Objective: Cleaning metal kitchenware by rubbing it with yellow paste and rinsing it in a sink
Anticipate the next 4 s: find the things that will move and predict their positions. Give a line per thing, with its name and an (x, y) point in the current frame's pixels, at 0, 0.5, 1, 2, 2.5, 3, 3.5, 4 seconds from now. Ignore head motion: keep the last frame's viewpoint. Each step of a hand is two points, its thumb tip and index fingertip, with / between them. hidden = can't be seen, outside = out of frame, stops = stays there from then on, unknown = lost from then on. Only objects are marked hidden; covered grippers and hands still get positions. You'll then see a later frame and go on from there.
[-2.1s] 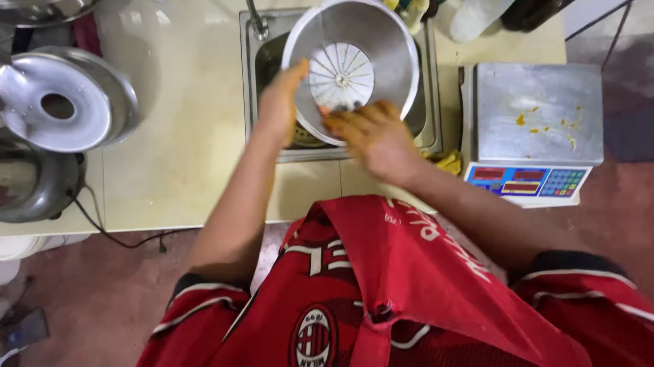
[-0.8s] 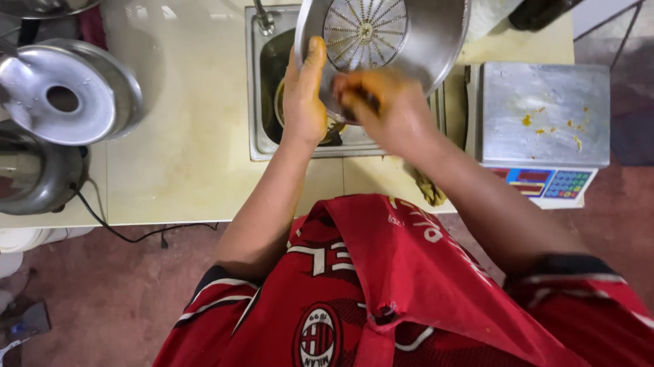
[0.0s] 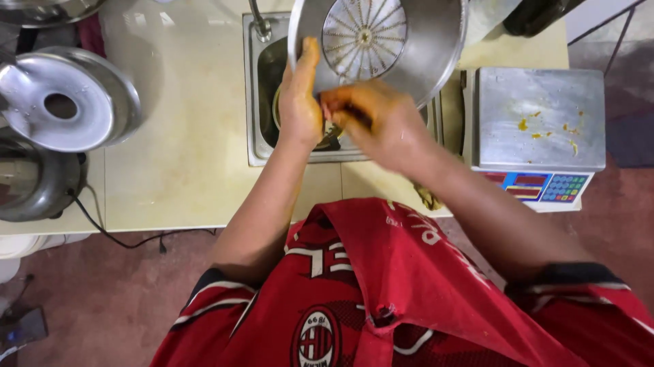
conical steel juicer filter basket: (378, 43) (382, 51) (366, 46) (380, 55) (363, 52) (379, 53) (363, 54) (385, 61)
small pink scrubbing scrap: (327, 108) (331, 106) (338, 111) (340, 107) (352, 110) (339, 106) (349, 113) hidden
left hand: (307, 43)/(318, 39) (322, 43)/(337, 51) (315, 36)/(321, 44) (325, 46)/(313, 49) (309, 36)/(299, 33) (323, 38)/(318, 38) (309, 35)/(298, 35) (330, 45)/(325, 54)
right hand: (337, 114)/(330, 105) (336, 113)/(332, 97) (338, 112)/(336, 102) (348, 117)/(343, 112) (351, 121)/(353, 117) (348, 115)/(344, 114) (349, 122)/(350, 115) (350, 115)/(342, 110)

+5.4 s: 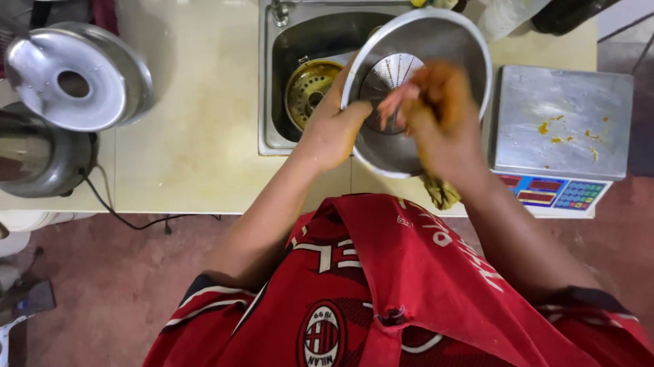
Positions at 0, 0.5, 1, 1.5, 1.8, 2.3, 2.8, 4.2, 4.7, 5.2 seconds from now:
conical steel juicer filter basket: (417, 92) (424, 109) (422, 107) (421, 105) (424, 105) (431, 111) (430, 111) (413, 66) (412, 76) (412, 83)
small pink scrubbing scrap: (396, 100) (414, 78) (411, 89) (467, 38) (440, 49) (394, 56) (362, 95) (353, 101) (343, 67) (374, 37)
left hand: (364, 104)/(364, 53) (373, 123)/(394, 56) (373, 124)/(391, 52) (372, 117)/(384, 52) (370, 118)/(381, 54) (377, 123)/(387, 57) (380, 123)/(393, 62) (339, 62)/(340, 63) (353, 107)/(351, 60) (363, 122)/(360, 80)
right hand: (410, 102)/(415, 82) (388, 78)/(393, 68) (390, 80)/(385, 78) (446, 43)/(454, 22) (434, 51)/(466, 27) (395, 54)/(403, 48) (367, 92)/(369, 84) (352, 109)/(347, 97) (352, 75)/(348, 68) (385, 36)/(377, 35)

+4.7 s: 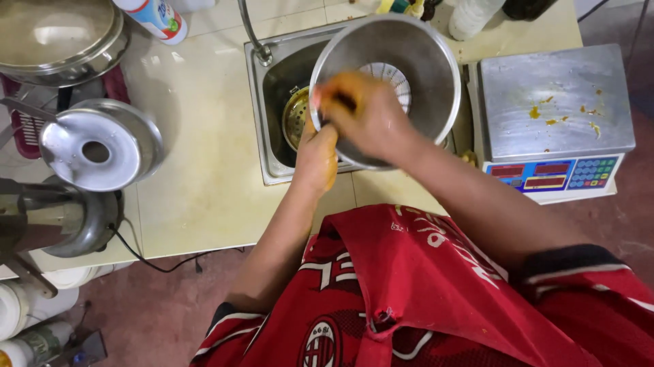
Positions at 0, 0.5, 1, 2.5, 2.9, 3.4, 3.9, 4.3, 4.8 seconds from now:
conical steel juicer filter basket: (385, 92) (387, 98) (386, 101) (392, 111) (386, 114) (376, 111) (386, 103) (387, 107) (378, 99)
small pink scrubbing scrap: (316, 98) (338, 68) (323, 110) (328, 107) (323, 124) (320, 139) (326, 111) (330, 88) (328, 113)
left hand: (336, 130)/(328, 88) (348, 141)/(340, 103) (343, 145)/(335, 106) (349, 153)/(336, 103) (343, 136)/(336, 114) (299, 91)/(328, 126) (312, 109)/(333, 111) (314, 120)/(326, 110) (310, 102)/(321, 98)
right hand: (325, 103)/(320, 98) (347, 65)/(339, 65) (328, 114)/(326, 106) (332, 111)/(332, 103) (331, 121)/(326, 116) (326, 144)/(322, 135) (330, 115)/(323, 112) (330, 87)/(338, 87) (320, 131)/(323, 120)

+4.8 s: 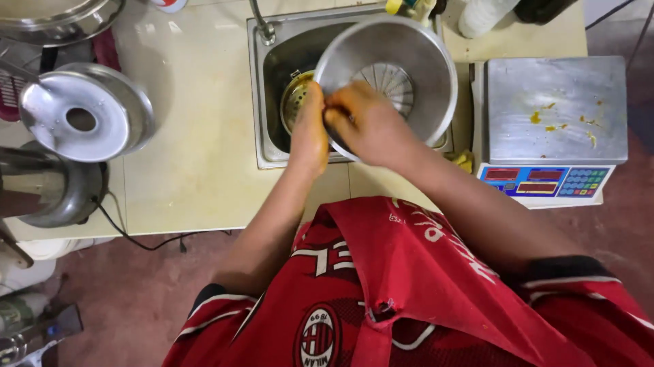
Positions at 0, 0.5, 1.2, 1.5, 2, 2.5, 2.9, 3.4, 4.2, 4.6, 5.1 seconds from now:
conical steel juicer filter basket: (385, 89) (370, 96) (358, 70) (329, 77) (326, 78) (325, 76) (325, 74) (334, 76) (341, 76) (343, 78) (355, 71)
small pink scrubbing scrap: (334, 98) (330, 122) (339, 97) (342, 84) (344, 85) (337, 92) (345, 94) (338, 115) (339, 120) (348, 116) (332, 132)
left hand: (316, 84)/(326, 82) (325, 90)/(336, 92) (306, 78)/(358, 84) (260, 62)/(342, 58) (262, 58)/(311, 82) (257, 59)/(309, 83) (255, 59)/(314, 59) (271, 58)/(326, 61) (281, 57)/(330, 64) (284, 56)/(331, 64) (300, 50)/(344, 60)
right hand: (324, 116)/(328, 105) (334, 168)/(330, 133) (342, 120)/(341, 104) (365, 101)/(348, 94) (350, 105)/(344, 108) (356, 94)/(339, 112) (362, 103)/(350, 91) (345, 125)/(340, 126) (352, 124)/(341, 126) (362, 123)/(351, 121) (337, 140)/(337, 141)

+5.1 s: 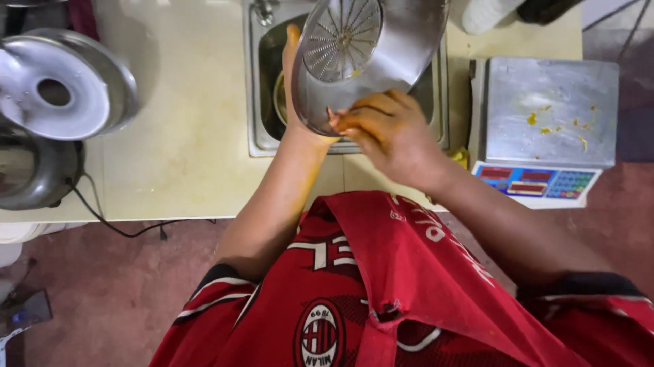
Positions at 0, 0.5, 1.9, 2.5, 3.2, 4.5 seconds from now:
conical steel juicer filter basket: (366, 56) (361, 60) (377, 64) (380, 71) (392, 79) (384, 82)
small pink scrubbing scrap: (337, 120) (357, 92) (346, 87) (379, 58) (377, 51) (382, 63)
left hand: (308, 29)/(355, 43) (315, 33)/(356, 49) (321, 39)/(357, 70) (323, 45)/(363, 73) (332, 50)/(374, 74) (322, 42)/(374, 62)
right hand: (343, 129)/(342, 129) (375, 92)/(362, 91) (356, 105)/(344, 103) (389, 67)/(379, 46) (381, 53)/(395, 47) (393, 60)/(406, 61)

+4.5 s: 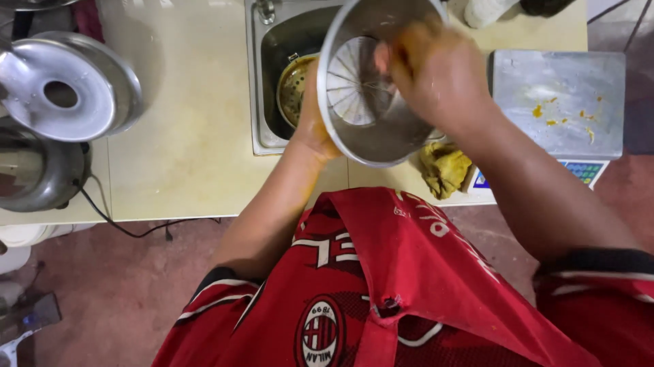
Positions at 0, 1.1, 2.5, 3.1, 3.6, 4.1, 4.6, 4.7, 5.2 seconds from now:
conical steel juicer filter basket: (384, 76) (349, 53) (347, 53) (346, 51) (360, 41) (368, 49) (364, 67) (365, 81) (379, 100)
small pink scrubbing scrap: (382, 58) (334, 97) (317, 111) (344, 118) (443, 23) hidden hidden hidden (399, 62)
left hand: (321, 37)/(374, 57) (306, 8)/(342, 36) (284, 28)/(357, 44) (293, 30)/(354, 59) (291, 32)/(331, 42) (326, 45)/(318, 85) (317, 50)/(313, 90) (330, 47)/(327, 87) (332, 52)/(325, 93)
right hand: (393, 55)/(406, 56) (346, 128)/(332, 103) (326, 107)/(319, 103) (351, 118)/(344, 116) (419, 15)/(427, 48) (367, 30)/outside (378, 31)/outside (367, 40)/outside (396, 49)/(389, 59)

